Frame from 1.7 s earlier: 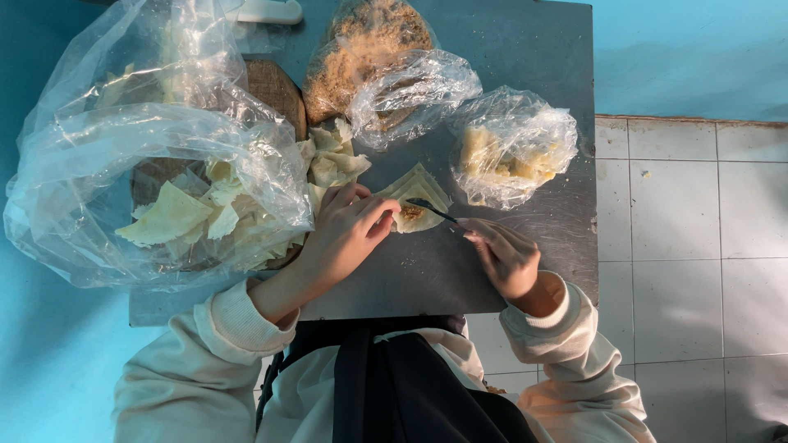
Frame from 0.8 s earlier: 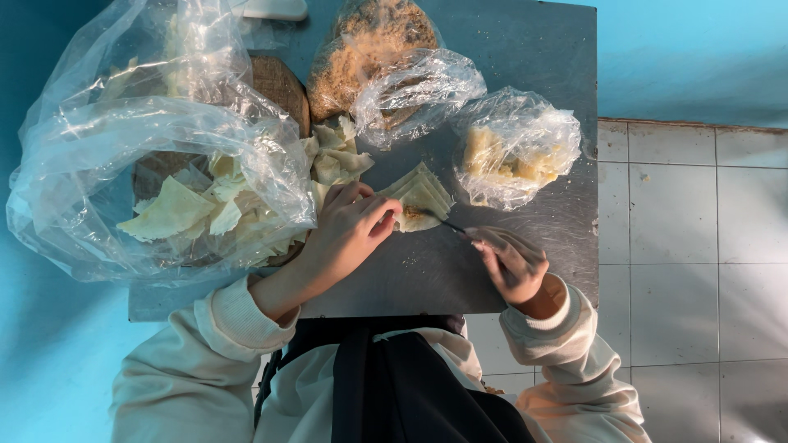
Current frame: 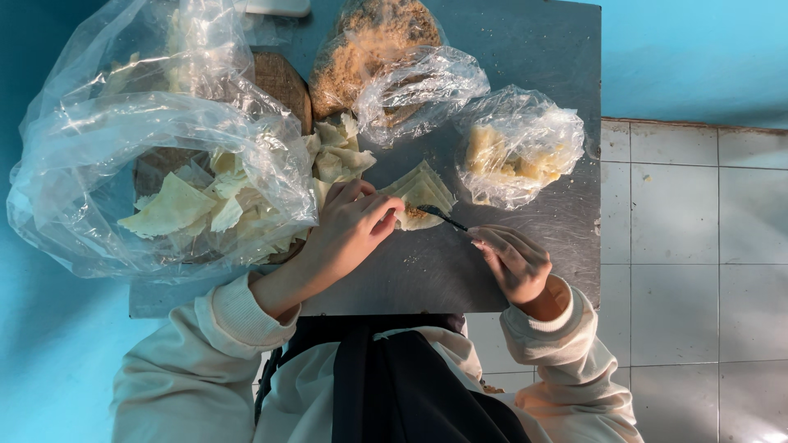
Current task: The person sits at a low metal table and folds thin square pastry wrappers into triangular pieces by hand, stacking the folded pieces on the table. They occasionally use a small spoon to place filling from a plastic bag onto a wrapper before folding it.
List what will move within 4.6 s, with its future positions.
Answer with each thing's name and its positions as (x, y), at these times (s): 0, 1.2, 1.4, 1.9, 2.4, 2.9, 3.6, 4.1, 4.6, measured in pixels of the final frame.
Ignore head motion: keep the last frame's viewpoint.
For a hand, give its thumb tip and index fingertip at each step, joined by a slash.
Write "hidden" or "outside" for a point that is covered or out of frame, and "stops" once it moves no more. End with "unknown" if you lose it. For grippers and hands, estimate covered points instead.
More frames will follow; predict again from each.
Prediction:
small black spoon: (445, 218) (412, 123) stops
left hand: (395, 217)/(397, 207) (391, 221)/(402, 208) (401, 215)/(402, 207) (393, 224)/(412, 210) (404, 229)/(410, 215) (397, 227)/(407, 214) (403, 229)/(408, 215) (399, 230)/(406, 219) (398, 238)/(405, 217)
right hand: (477, 242)/(483, 230) (442, 187)/(442, 166) (458, 225)/(466, 210) (443, 222)/(453, 212) (429, 220)/(434, 208) (438, 227)/(434, 214) (443, 240)/(429, 226) (443, 239)/(429, 224) (449, 241)/(427, 220)

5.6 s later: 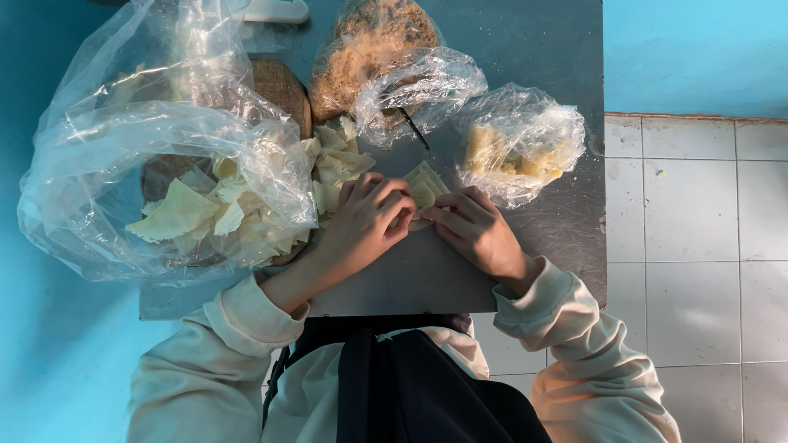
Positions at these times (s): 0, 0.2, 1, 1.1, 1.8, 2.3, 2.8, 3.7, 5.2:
left hand: (408, 219)/(410, 209) (404, 222)/(408, 214) (407, 222)/(408, 211) (410, 219)/(409, 209) (409, 210)/(401, 207) (409, 210)/(402, 203) (404, 214)/(400, 204) (404, 205)/(396, 203) (411, 204)/(410, 192)
right hand: (439, 228)/(428, 212) (438, 230)/(428, 212) (432, 224)/(428, 208) (431, 219)/(428, 203) (425, 207)/(433, 198) (437, 211)/(429, 197) (434, 216)/(431, 200) (431, 194)/(437, 183) (435, 209)/(432, 194)

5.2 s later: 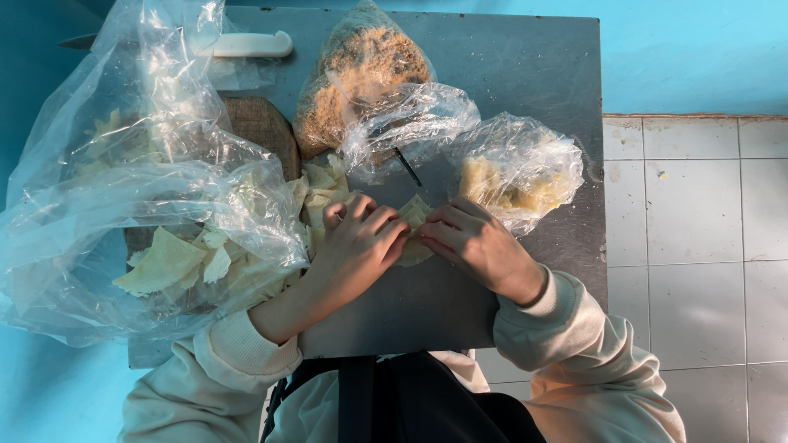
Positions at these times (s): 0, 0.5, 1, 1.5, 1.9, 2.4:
left hand: (404, 239)/(403, 228) (405, 239)/(404, 226) (406, 233)/(405, 221) (406, 231)/(407, 216) (406, 227)/(406, 213) (399, 222)/(402, 213)
right hand: (429, 246)/(426, 232) (426, 246)/(424, 230) (429, 238)/(423, 223) (428, 234)/(421, 217) stops

